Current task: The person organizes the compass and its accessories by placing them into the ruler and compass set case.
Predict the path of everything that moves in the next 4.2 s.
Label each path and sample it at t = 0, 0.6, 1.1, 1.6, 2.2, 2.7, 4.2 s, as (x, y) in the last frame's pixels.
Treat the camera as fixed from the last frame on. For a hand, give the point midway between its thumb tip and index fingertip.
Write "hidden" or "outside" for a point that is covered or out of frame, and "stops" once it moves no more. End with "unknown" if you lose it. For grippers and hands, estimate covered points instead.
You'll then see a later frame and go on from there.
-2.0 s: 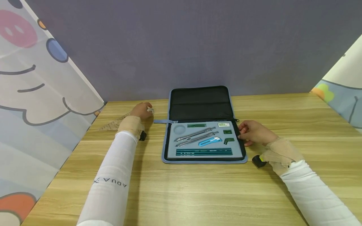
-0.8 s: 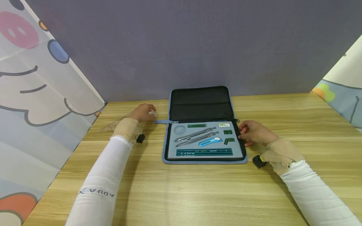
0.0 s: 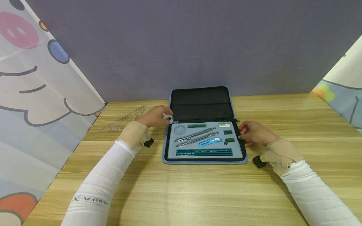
small white tape roll: (168, 119) (178, 125) (180, 128) stops
left hand: (170, 119) (180, 126) (183, 131) stops

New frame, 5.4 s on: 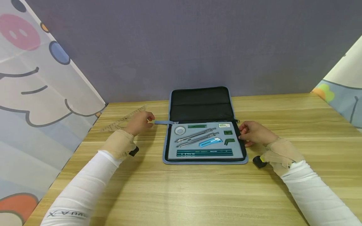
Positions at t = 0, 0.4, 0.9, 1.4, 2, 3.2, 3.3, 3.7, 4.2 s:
clear triangular set square: (126, 121) (126, 121) (126, 121) (134, 118) (135, 118) (136, 121) stops
left hand: (151, 123) (134, 121) (131, 125) (130, 129) (126, 132) (128, 134) (128, 134) (132, 132) (131, 129)

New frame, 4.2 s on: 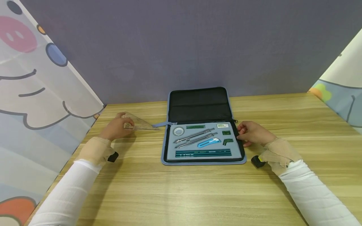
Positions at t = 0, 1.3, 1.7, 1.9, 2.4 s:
left hand: (130, 131) (120, 126) stops
right hand: (239, 136) (239, 136) (238, 130) (239, 120) (235, 110)

